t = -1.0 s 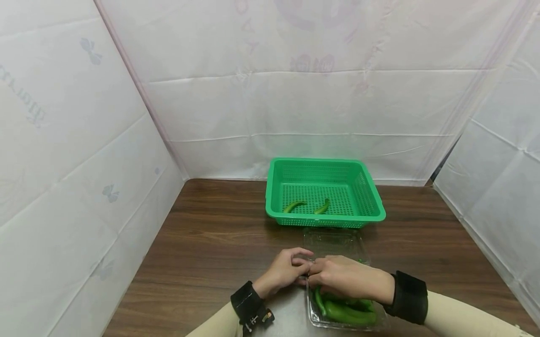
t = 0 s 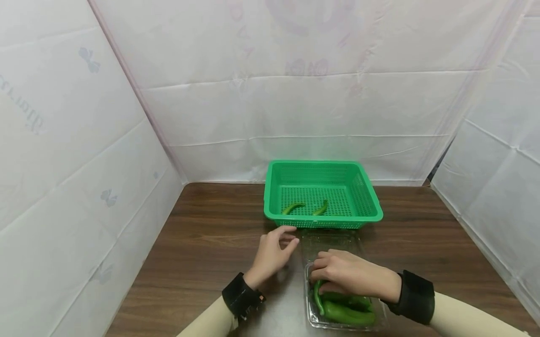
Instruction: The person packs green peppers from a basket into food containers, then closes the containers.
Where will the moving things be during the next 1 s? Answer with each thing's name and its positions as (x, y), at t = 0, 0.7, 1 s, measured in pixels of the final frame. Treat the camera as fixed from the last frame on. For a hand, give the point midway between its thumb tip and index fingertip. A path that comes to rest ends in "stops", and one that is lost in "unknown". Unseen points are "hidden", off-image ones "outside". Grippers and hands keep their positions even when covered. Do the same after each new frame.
left hand: (291, 235) (266, 207) (265, 206)
right hand: (309, 292) (304, 272) (299, 256)

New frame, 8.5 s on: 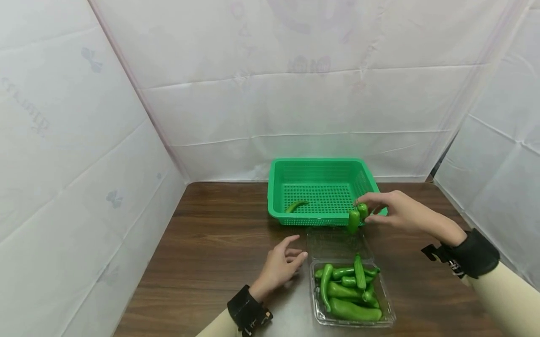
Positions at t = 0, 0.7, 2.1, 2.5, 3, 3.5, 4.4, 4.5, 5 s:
pair of green peppers: (357, 217) (375, 242) (355, 295) (348, 295) (345, 297) (345, 298) (350, 300) (351, 301) (358, 305)
left hand: (296, 246) (311, 264) (311, 265) (311, 266) (311, 265) (311, 265) (308, 260) (305, 256) (287, 219)
right hand: (355, 214) (371, 237) (349, 292) (344, 295) (340, 297) (340, 299) (343, 295) (343, 292) (344, 288)

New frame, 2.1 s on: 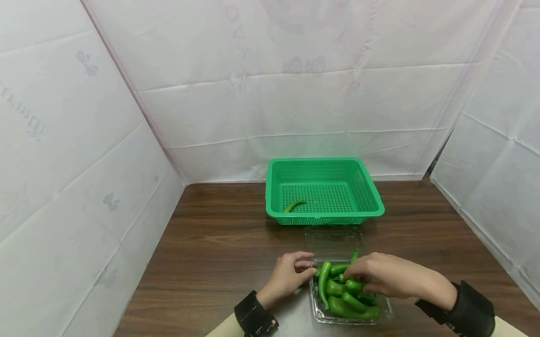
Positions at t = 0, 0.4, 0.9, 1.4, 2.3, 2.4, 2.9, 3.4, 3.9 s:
left hand: (310, 264) (309, 264) (309, 264) (309, 264) (306, 259) (304, 254) (285, 219) (266, 200) (266, 200)
right hand: (347, 290) (342, 292) (338, 295) (339, 297) (341, 293) (341, 290) (342, 286) (340, 273) (331, 232)

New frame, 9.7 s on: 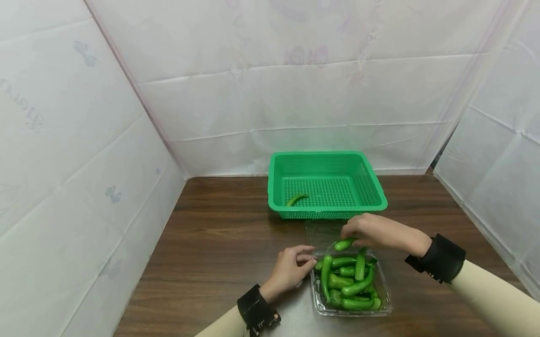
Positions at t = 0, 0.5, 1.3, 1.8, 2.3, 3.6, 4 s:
green pepper with thin stem: (344, 244) (344, 254) (346, 262) (347, 261) (349, 260) (354, 262) (354, 262)
left hand: (309, 256) (310, 256) (309, 256) (309, 256) (310, 256) (272, 198) (270, 197)
right hand: (342, 247) (344, 255) (344, 266) (346, 266) (345, 264) (342, 248) (323, 219)

